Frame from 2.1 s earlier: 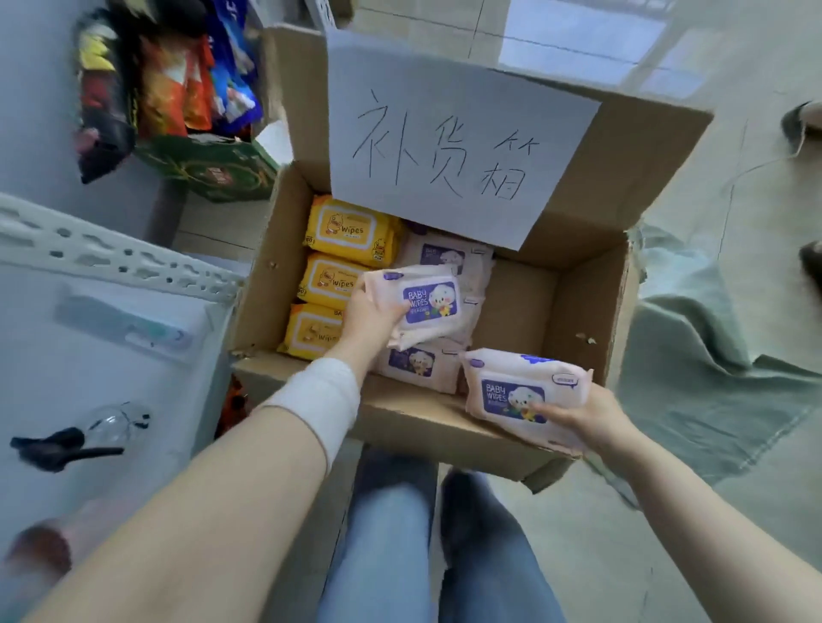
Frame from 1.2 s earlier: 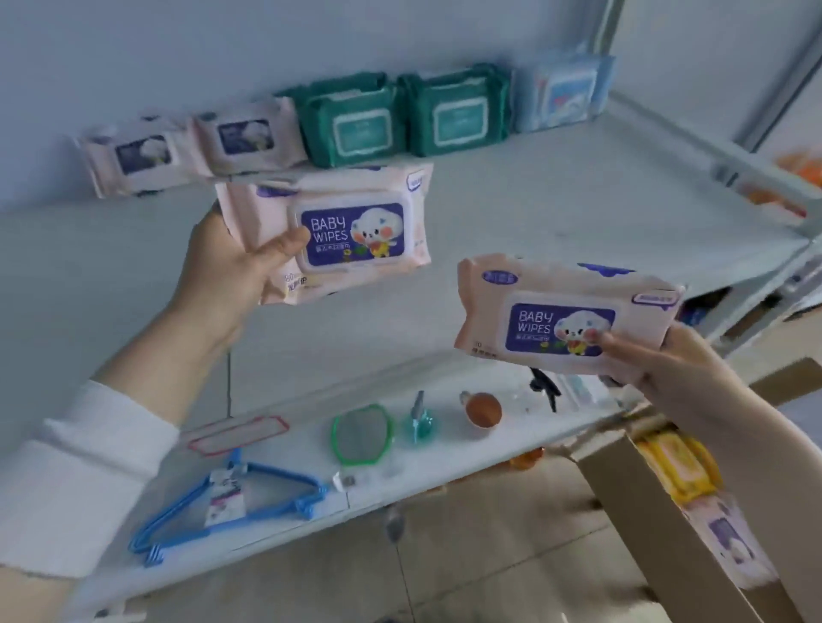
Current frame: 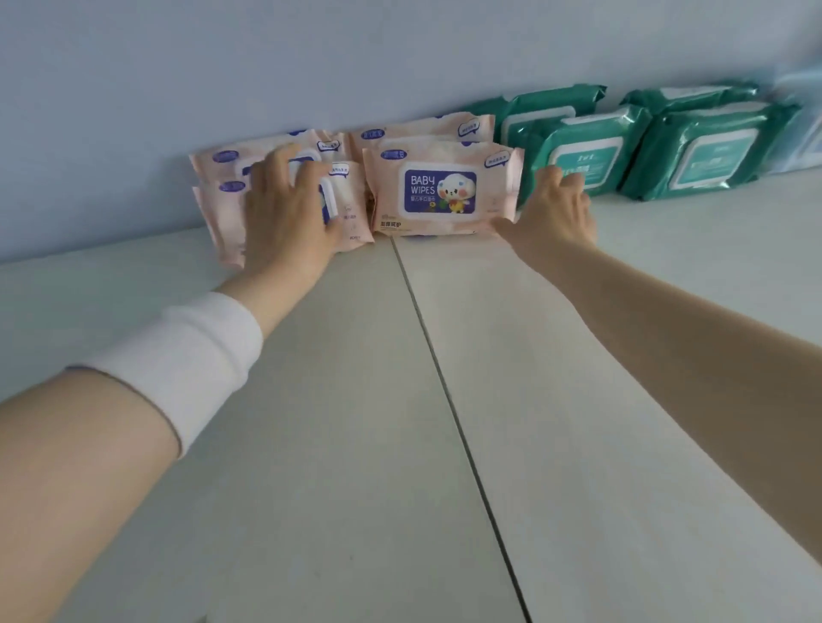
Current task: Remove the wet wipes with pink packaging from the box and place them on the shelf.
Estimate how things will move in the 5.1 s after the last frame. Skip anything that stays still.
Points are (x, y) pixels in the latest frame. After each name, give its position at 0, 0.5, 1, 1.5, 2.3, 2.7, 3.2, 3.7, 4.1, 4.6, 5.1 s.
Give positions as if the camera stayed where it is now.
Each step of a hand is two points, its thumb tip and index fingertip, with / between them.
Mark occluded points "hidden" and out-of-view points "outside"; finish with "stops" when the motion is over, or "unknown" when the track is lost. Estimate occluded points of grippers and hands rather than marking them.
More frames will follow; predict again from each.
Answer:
pink baby wipes pack: (283, 212) hidden hidden hidden hidden hidden (265, 187) stops
pink baby wipes pack: hidden outside outside outside outside outside outside (448, 358) (300, 243) (303, 234) (303, 234)
pink baby wipes pack: outside outside outside outside outside outside hidden outside (473, 213) (496, 221) (496, 221)
left hand: (334, 218)/(318, 160) outside outside outside outside outside outside (368, 327)/(361, 292) (252, 230)/(248, 219) (422, 226)/(432, 182) outside
right hand: (492, 217)/(539, 173) outside outside outside outside outside outside (783, 356)/(743, 334) (484, 218)/(489, 211) (555, 247)/(595, 185) outside

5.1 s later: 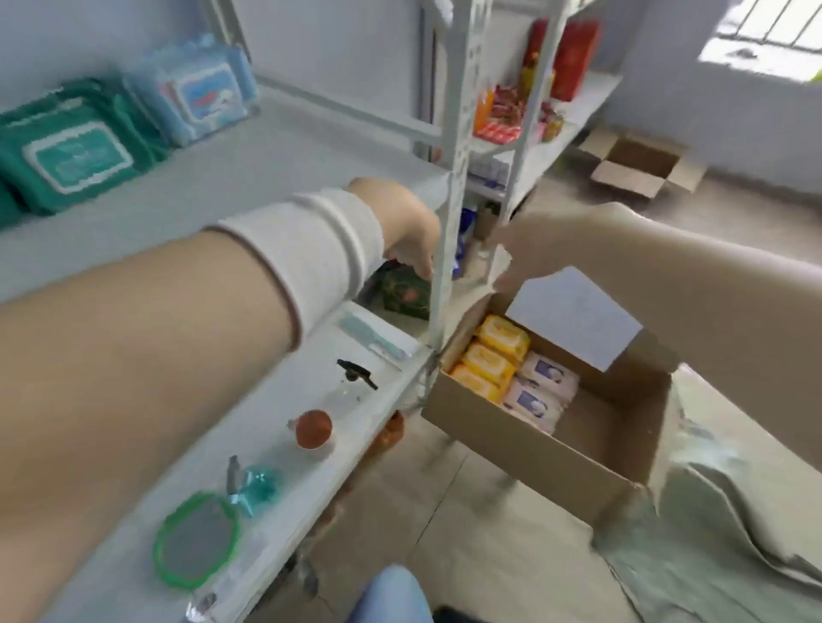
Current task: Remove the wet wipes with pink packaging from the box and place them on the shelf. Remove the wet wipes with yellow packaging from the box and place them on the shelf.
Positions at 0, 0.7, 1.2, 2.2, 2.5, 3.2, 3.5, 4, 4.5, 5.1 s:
pink baby wipes pack: (548, 375) (548, 375) (552, 379) (546, 318) (352, 277) outside outside hidden hidden hidden
pink baby wipes pack: (520, 427) (520, 427) (523, 429) (630, 387) (524, 341) outside outside hidden hidden hidden
left hand: (432, 283)/(409, 259) (568, 379)/(546, 358) (556, 381)/(520, 357) (528, 315)/(518, 302) (298, 256)/(269, 238) outside outside (24, 310)/(22, 263) (540, 345)/(519, 327) (508, 332)/(484, 315)
right hand: (489, 281)/(495, 250) (557, 414)/(567, 423) (523, 426)/(529, 433) (637, 391)/(625, 388) (547, 340)/(521, 328) outside outside (155, 308)/(146, 233) (619, 367)/(639, 341) (491, 362)/(508, 376)

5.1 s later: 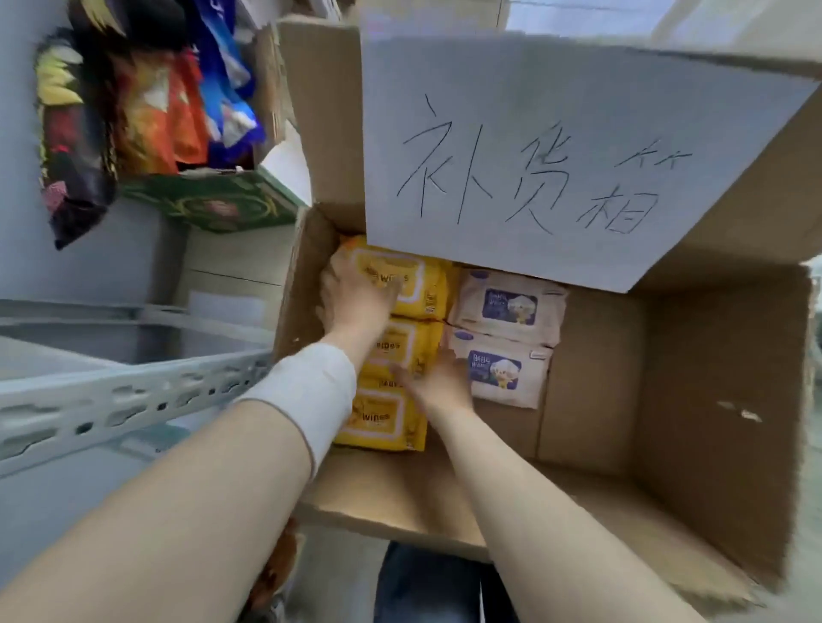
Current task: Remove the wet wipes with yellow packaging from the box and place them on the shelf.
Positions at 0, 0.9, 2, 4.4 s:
yellow wipes pack: (396, 280) (384, 310) hidden hidden
yellow wipes pack: (398, 347) (462, 375) hidden hidden
left hand: (400, 277)/(338, 252) (384, 301)/(356, 289) unknown
right hand: (388, 363)/(437, 352) (453, 384)/(470, 369) unknown

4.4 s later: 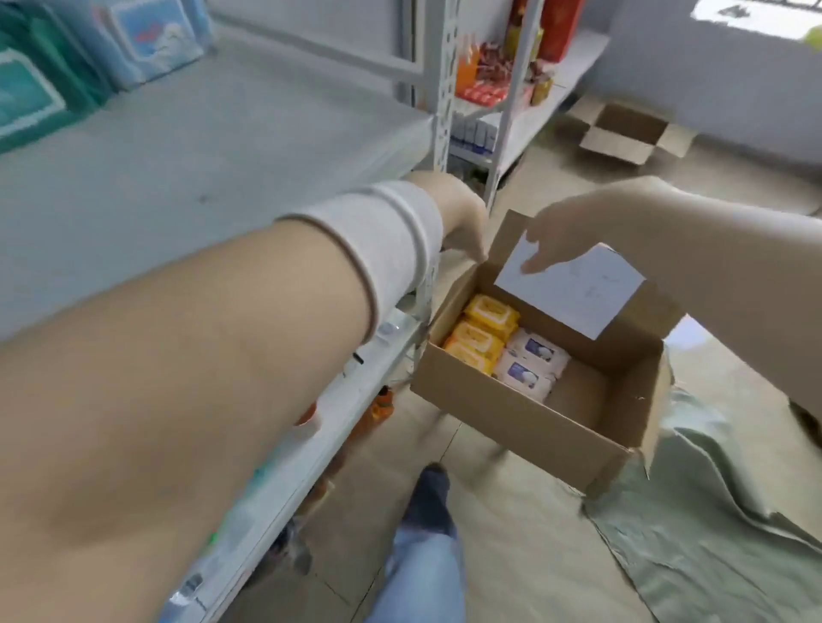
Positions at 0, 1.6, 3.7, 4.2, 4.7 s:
yellow wipes pack: (477, 340) (533, 361) outside hidden hidden
left hand: (481, 254)/(449, 248) (494, 302)/(469, 292) unknown
right hand: (522, 263)/(539, 245) (529, 352)/(536, 358) outside outside (541, 264)/(550, 242)

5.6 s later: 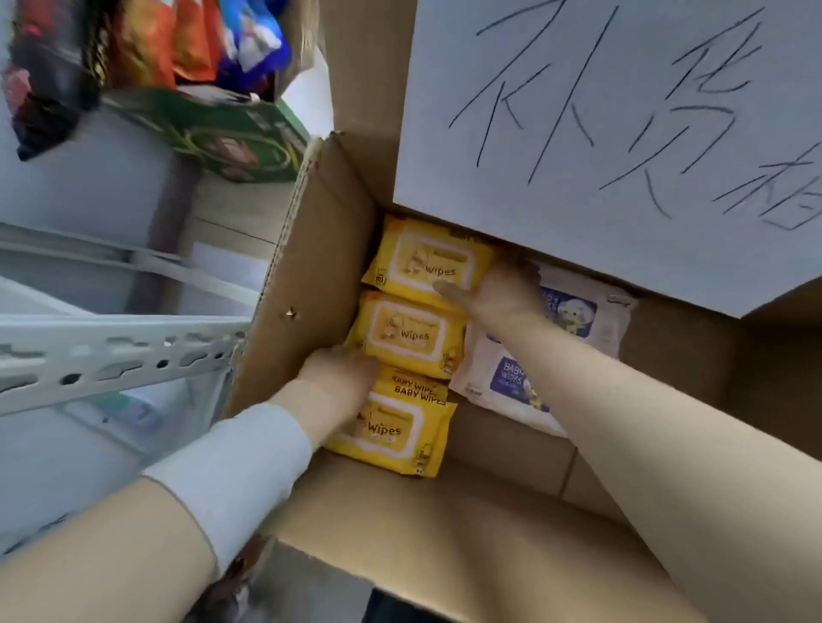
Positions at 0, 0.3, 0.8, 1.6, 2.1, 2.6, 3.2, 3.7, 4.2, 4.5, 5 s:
yellow wipes pack: (392, 425) (394, 427) (371, 477) hidden hidden hidden hidden hidden hidden hidden hidden
yellow wipes pack: (430, 262) (430, 265) (497, 334) hidden hidden hidden hidden hidden hidden hidden hidden
left hand: (358, 399)/(370, 362) (367, 426)/(373, 360) (374, 491)/(345, 405) unknown
right hand: (429, 286)/(491, 264) (422, 278)/(490, 272) (477, 335)/(519, 328) unknown

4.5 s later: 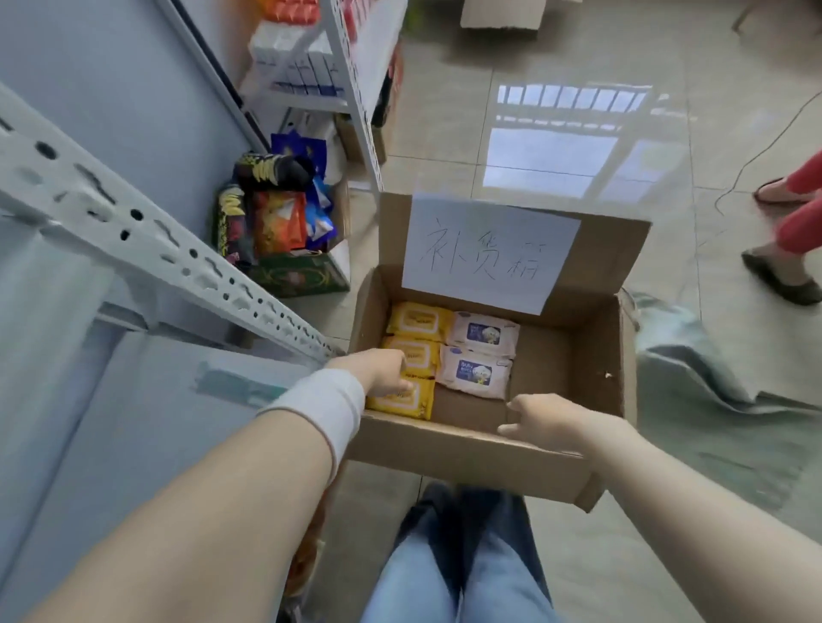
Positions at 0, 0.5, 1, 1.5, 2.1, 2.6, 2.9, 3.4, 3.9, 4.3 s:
yellow wipes pack: (414, 356) (414, 356) (420, 354) (399, 343) hidden hidden hidden hidden hidden hidden
yellow wipes pack: (402, 397) (402, 397) (415, 393) (480, 377) outside hidden hidden hidden hidden hidden
left hand: (416, 386)/(402, 365) (421, 362)/(389, 340) (424, 357)/(397, 354) (401, 341)/(372, 331) unknown
right hand: (494, 428)/(511, 410) (399, 398)/(423, 400) (410, 393)/(424, 391) (478, 380)/(486, 373) outside unknown

